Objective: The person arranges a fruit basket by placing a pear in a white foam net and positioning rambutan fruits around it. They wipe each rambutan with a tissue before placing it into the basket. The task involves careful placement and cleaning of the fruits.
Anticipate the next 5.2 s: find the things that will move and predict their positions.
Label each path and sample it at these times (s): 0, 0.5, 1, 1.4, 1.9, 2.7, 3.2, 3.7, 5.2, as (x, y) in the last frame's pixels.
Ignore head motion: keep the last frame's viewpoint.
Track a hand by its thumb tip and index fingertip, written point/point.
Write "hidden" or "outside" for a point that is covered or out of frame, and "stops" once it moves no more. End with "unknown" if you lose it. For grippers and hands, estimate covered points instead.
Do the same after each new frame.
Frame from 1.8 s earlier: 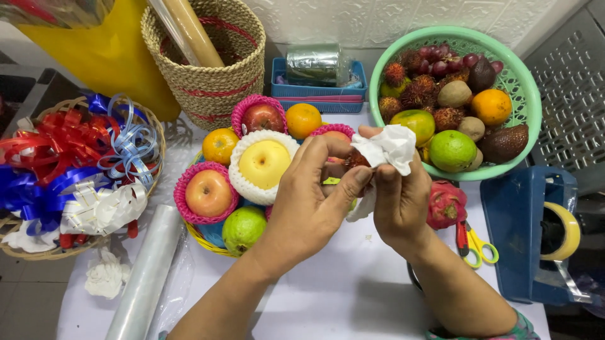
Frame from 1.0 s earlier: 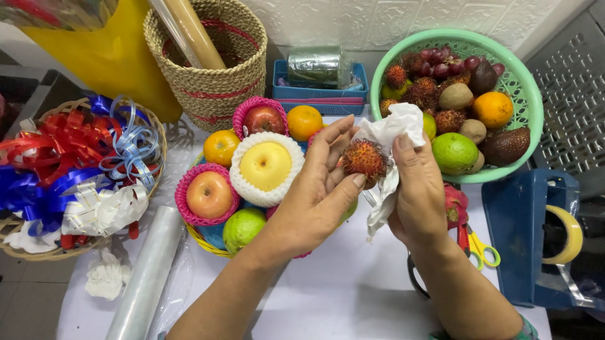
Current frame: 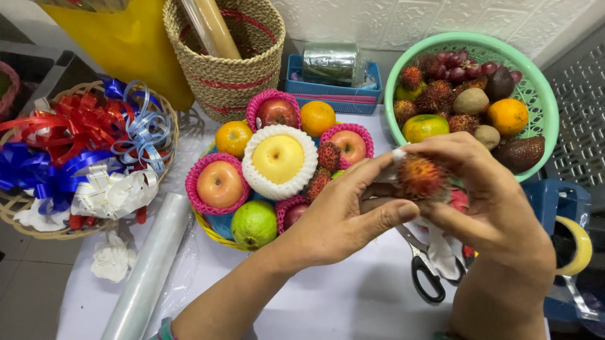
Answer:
white tissue: (440, 247) (279, 140) (121, 126) (124, 125) (130, 124) (136, 125) (139, 126) (176, 210) (311, 261)
orange-red rambutan: (422, 177) (445, 129) (308, 195) (279, 210) (272, 206) (276, 208) (273, 208) (297, 198) (292, 197)
left hand: (413, 208)/(414, 154) (269, 120)/(264, 110) (80, 104)/(62, 80) (77, 101)/(58, 76) (87, 95)/(56, 76) (94, 96)/(73, 78) (105, 97)/(83, 85) (171, 185)/(178, 156) (294, 260)/(296, 240)
right hand: (422, 204)/(416, 147) (440, 158)/(437, 101) (315, 213)/(314, 173) (290, 216)/(281, 197) (278, 206)/(274, 193) (339, 181)/(327, 171) (278, 215)/(279, 195) (307, 210)/(303, 182) (303, 196)/(298, 179)

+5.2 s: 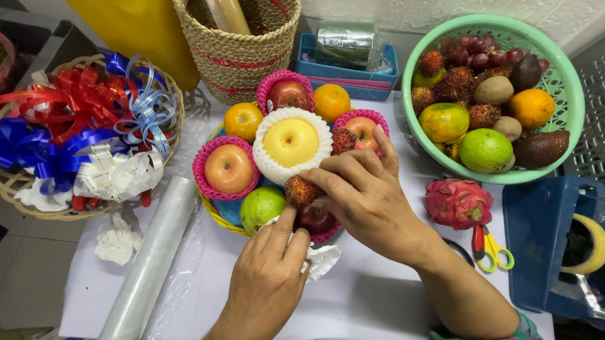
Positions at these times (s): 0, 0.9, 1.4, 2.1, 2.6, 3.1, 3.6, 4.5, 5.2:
white tissue: (317, 257) (306, 255) (307, 254) (312, 246) (312, 247) (304, 248) (305, 249) (304, 250) (292, 244)
left hand: (299, 255)/(302, 235) (290, 260)/(306, 232) (290, 258)/(310, 226) (293, 245)/(304, 196) (293, 245)/(309, 192) (287, 246)/(300, 199) (286, 246)/(301, 197) (284, 244)/(298, 196) (280, 238)/(287, 198)
right hand: (312, 190)/(307, 171) (321, 190)/(303, 178) (334, 181)/(308, 180) (326, 181)/(308, 168) (366, 165)/(339, 162) (346, 191)/(330, 172) (331, 198)/(336, 171) (328, 202)/(338, 165) (345, 197)/(334, 168)

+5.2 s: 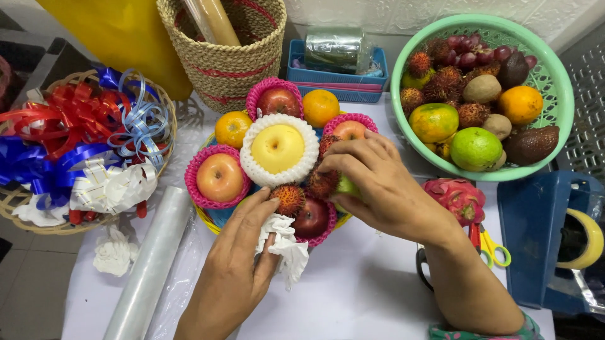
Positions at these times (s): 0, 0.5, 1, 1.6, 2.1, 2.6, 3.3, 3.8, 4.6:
white tissue: (285, 246) (285, 247) (287, 247) (286, 247) (274, 246) (250, 256) (257, 224) (265, 225) (263, 221)
left hand: (272, 240)/(277, 200) (272, 238)/(278, 202) (273, 238)/(279, 202) (272, 239)/(277, 203) (259, 242)/(270, 202) (261, 245)/(248, 235) (275, 214)/(257, 192) (289, 219)/(258, 188) (285, 218)/(272, 188)
right hand: (337, 197)/(323, 169) (325, 192)/(317, 163) (329, 193)/(318, 166) (328, 191)/(321, 171) (301, 199)/(282, 189) (300, 197)/(291, 188) (295, 205)/(290, 169) (340, 183)/(336, 159) (319, 199)/(315, 173)

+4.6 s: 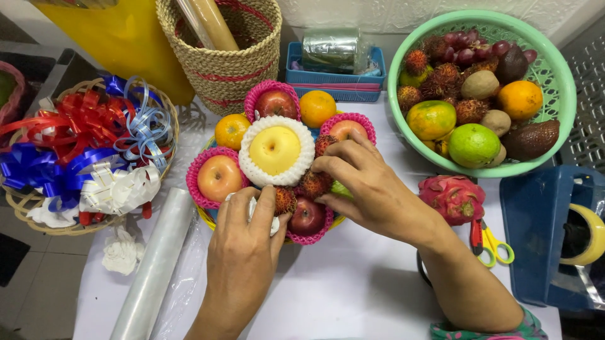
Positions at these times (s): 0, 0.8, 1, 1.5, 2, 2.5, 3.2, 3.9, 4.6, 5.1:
white tissue: (265, 217) (267, 220) (266, 224) (258, 219) (257, 215) (225, 217) (236, 194) (333, 209) (371, 177) outside
left hand: (286, 214)/(272, 185) (286, 213)/(272, 186) (288, 216)/(270, 187) (291, 228)/(289, 199) (297, 226)/(314, 190) (241, 218)/(247, 179) (249, 215)/(267, 174) (344, 200)/(351, 140) (358, 212)/(362, 139) (244, 244)/(227, 166)
right hand: (319, 195)/(314, 169) (314, 196)/(317, 170) (315, 202)/(317, 169) (332, 162)/(324, 130) (332, 160)/(319, 136) (329, 156)/(318, 126) (328, 156)/(326, 147) (360, 247)/(344, 137) (396, 168)/(380, 145) outside

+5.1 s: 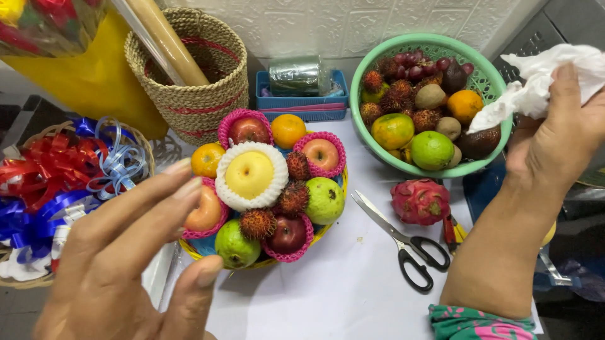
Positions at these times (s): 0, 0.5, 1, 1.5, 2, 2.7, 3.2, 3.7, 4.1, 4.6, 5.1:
white tissue: (539, 83) (462, 111) (509, 84) (511, 87) (501, 86) (483, 85) (452, 119) (428, 144) (403, 174) (391, 179) (393, 188)
brown sapodilla: (429, 96) (451, 99) (472, 101) (492, 103) hidden hidden hidden (490, 99) stops
yellowish rambutan: hidden hidden hidden hidden hidden (437, 54) (412, 91) (383, 131) (332, 167) (338, 169) (352, 175)
left hand: (215, 257)/(193, 191) (182, 264)/(152, 195) (156, 271)/(123, 203) (170, 278)/(146, 205) (165, 264)/(137, 203) (271, 209)/(263, 165) (317, 199)/(310, 161) (333, 186)/(331, 142) (338, 176)/(327, 123) (347, 189)/(338, 138) (327, 171)/(339, 170)
right hand: (562, 71)/(582, 56) (419, 104)/(447, 82) (467, 78)/(493, 70) (477, 77)/(506, 81) (430, 93)/(445, 76) (449, 63)/(440, 64) (426, 68)/(419, 80) (394, 151)/(386, 108) (369, 194)/(371, 153) (365, 180)/(363, 167) (372, 159)/(366, 162)

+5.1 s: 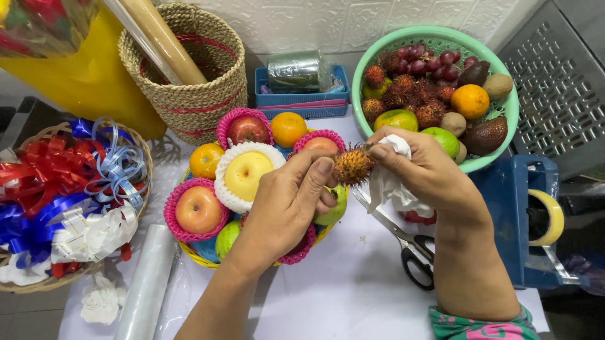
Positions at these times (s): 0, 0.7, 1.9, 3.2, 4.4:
white tissue: (395, 179) (478, 77) (509, 79) (427, 157) (410, 161)
yellowish rambutan: (353, 166) (434, 59) (419, 66) stops
red rambutan: hidden hidden (466, 55) (374, 168) (357, 159)
left hand: (326, 163)/(339, 163) (286, 177)/(273, 136) (308, 177)/(297, 136) (374, 181)/(373, 151) (351, 168)/(355, 136)
right hand: (373, 151)/(367, 154) (449, 40)/(473, 61) (470, 54)/(468, 56) (410, 169)/(408, 126) (397, 166)/(397, 138)

